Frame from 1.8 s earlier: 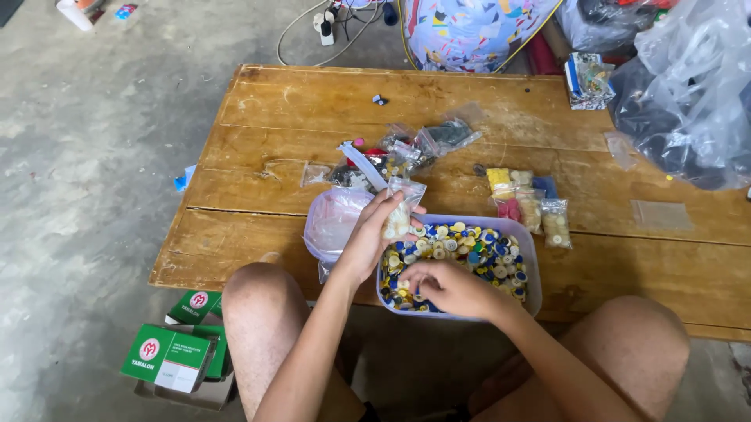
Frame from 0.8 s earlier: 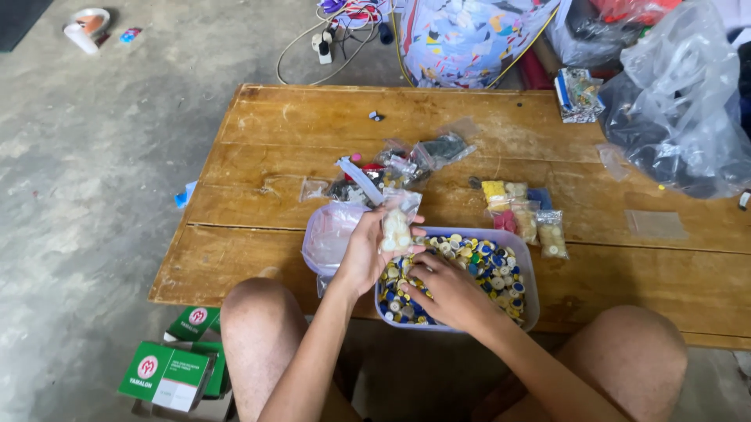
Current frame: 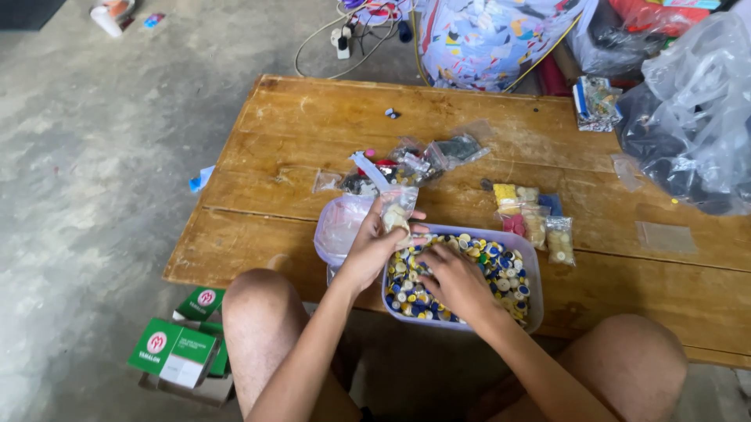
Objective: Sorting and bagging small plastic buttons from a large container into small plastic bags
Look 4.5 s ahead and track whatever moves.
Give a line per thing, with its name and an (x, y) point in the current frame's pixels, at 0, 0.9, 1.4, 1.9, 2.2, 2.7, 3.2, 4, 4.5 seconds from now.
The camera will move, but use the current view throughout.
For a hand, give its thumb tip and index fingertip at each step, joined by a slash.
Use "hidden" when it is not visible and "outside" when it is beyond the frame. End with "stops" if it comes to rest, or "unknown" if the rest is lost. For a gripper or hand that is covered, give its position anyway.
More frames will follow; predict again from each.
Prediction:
small clear zip bag of white buttons: (398, 213) (417, 204) (428, 215) (438, 224) (439, 229) (417, 218) (424, 197) (424, 183) (433, 182)
left hand: (408, 231)/(406, 200) (421, 212)/(425, 205) (448, 190)/(454, 198) (450, 230)/(448, 220) (448, 238)/(451, 215) (434, 177)/(445, 189) (441, 195)/(435, 176) (442, 191)/(448, 184) (435, 169)/(448, 182)
right hand: (423, 279)/(419, 263) (454, 275)/(451, 260) (456, 270)/(464, 262) (454, 267)/(463, 264) (463, 274)/(471, 263) (454, 283)/(447, 252) (457, 244)/(458, 246) (464, 228)/(455, 229) (476, 268)/(488, 265)

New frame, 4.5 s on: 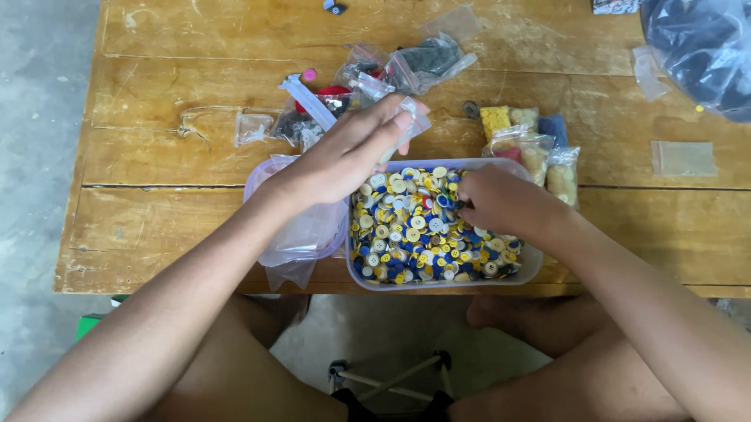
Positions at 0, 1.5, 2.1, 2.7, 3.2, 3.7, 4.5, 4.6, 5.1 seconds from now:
small clear zip bag of white buttons: (402, 127) (408, 187) (426, 170) (396, 133) (382, 116) (396, 142) (397, 167) (397, 169) (393, 172)
left hand: (403, 109)/(424, 122) (431, 186)/(437, 158) (432, 200)/(435, 175) (411, 184)/(407, 142) (407, 149)/(398, 132) (422, 161)/(420, 170) (415, 147)/(430, 153) (413, 141)/(430, 164) (404, 142)/(423, 164)
right hand: (459, 217)/(474, 209) (448, 169)/(445, 167) (452, 165)/(452, 162) (484, 226)/(504, 234) (467, 232)/(469, 230) (500, 247)/(502, 234) (491, 233)/(489, 234) (502, 246)/(492, 242) (496, 256)/(495, 242)

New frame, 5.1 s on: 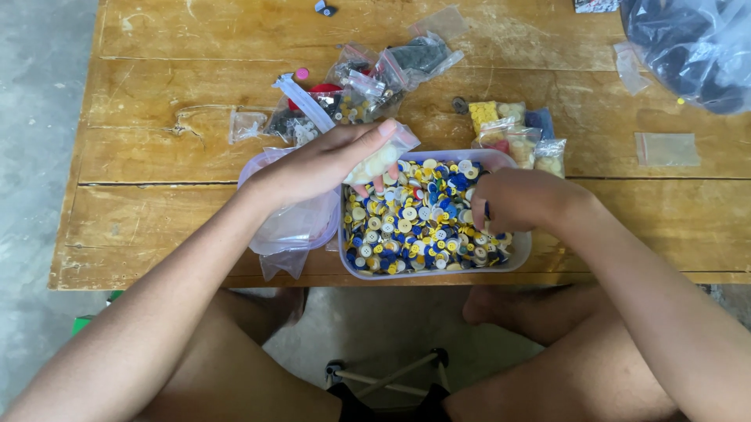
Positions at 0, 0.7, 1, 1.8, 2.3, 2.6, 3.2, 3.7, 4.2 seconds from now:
small clear zip bag of white buttons: (380, 156) (377, 162) (378, 163) (380, 180) (403, 185) (401, 187) (399, 196) (405, 180) (406, 175)
small white button: hidden hidden hidden hidden (440, 171) (421, 181) hidden hidden hidden
left hand: (389, 124)/(410, 150) (392, 143)/(406, 157) (392, 143)/(405, 158) (401, 192)/(414, 162) (427, 208)/(421, 179) (427, 207)/(427, 172) (424, 212)/(435, 168) (414, 209)/(419, 169) (413, 200)/(429, 179)
right hand: (485, 242)/(484, 229) (484, 248)/(483, 241) (482, 223)/(488, 225) (473, 197)/(469, 198) (426, 181)/(419, 166) (424, 185)/(421, 149) (419, 194)/(413, 161) (423, 186)/(425, 147) (422, 186)/(425, 153)

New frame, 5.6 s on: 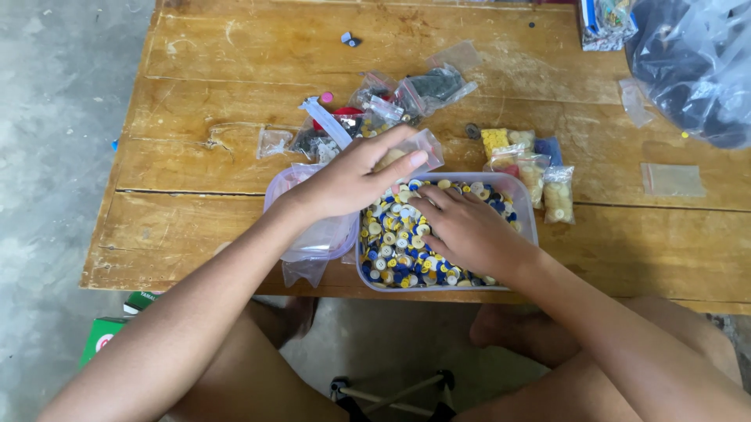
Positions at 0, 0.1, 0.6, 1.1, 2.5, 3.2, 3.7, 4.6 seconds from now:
small clear zip bag of white buttons: (408, 156) (407, 155) (402, 154) (402, 159) (427, 191) (428, 189) (430, 190) (437, 182)
left hand: (417, 158)/(427, 148) (417, 161)/(427, 150) (416, 159)/(416, 149) (418, 168)/(416, 155) (440, 210)/(441, 193) (442, 208)/(442, 193) (450, 213)/(450, 193) (447, 215)/(451, 192)
right hand: (426, 237)/(415, 205) (425, 236)/(415, 206) (434, 206)/(430, 203) (458, 186)/(447, 174) (458, 190)/(450, 170) (454, 190)/(451, 178) (457, 188)/(450, 161) (465, 180)/(461, 150)

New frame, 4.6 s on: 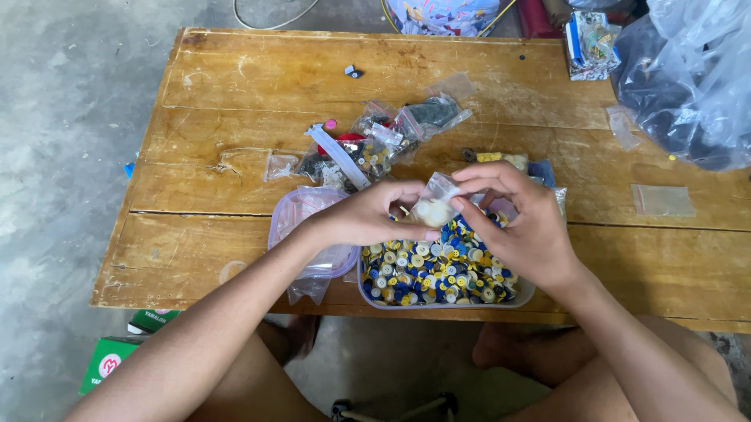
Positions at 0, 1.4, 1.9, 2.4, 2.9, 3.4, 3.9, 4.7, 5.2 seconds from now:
small clear zip bag of white buttons: (433, 204) (432, 200) (429, 200) (408, 176) (400, 165) (402, 162) (393, 153) (398, 174) (385, 170)
left hand: (443, 234)/(447, 213) (451, 232)/(443, 189) (453, 234)/(448, 192) (428, 182)/(426, 170) (421, 177)/(429, 176) (422, 190)/(430, 165) (416, 178)/(421, 157) (420, 165)/(423, 151) (379, 128)/(412, 165)
right hand: (459, 201)/(455, 174) (450, 206)/(450, 170) (450, 210)/(447, 173) (451, 206)/(444, 190) (411, 264)/(403, 236) (414, 282)/(404, 240) (430, 246)/(411, 225) (408, 262)/(397, 236) (441, 265)/(429, 258)

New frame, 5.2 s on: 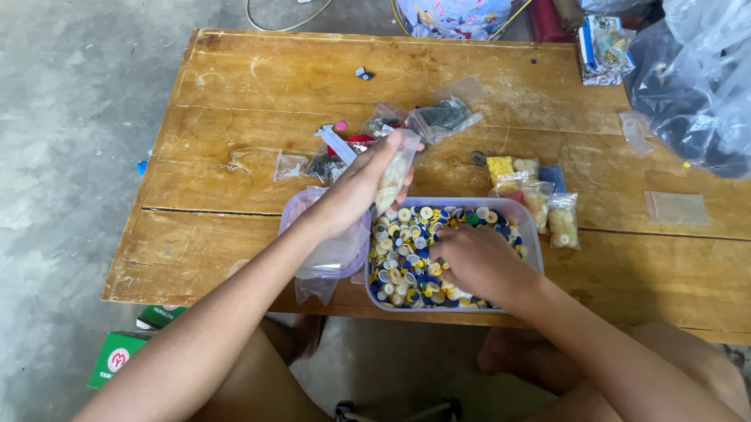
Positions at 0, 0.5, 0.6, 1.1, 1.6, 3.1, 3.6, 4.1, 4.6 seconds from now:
small clear zip bag of white buttons: (395, 172) (400, 186) (397, 182) (409, 175) (399, 175) (390, 185) (401, 188) (401, 185) (411, 188)
left hand: (391, 131)/(422, 167) (419, 158)/(428, 160) (419, 153)/(430, 165) (416, 143)/(426, 149) (398, 136)/(427, 152) (391, 153)/(417, 153) (413, 164)/(429, 153) (416, 182)/(425, 161) (427, 191)/(439, 169)
right hand: (448, 268)/(436, 261) (473, 242)/(493, 242) (462, 243)/(482, 248) (409, 253)/(426, 224) (470, 246)/(485, 216) (455, 242)/(467, 233) (454, 224)/(448, 219) (456, 244)/(467, 250) (448, 235)/(440, 223)

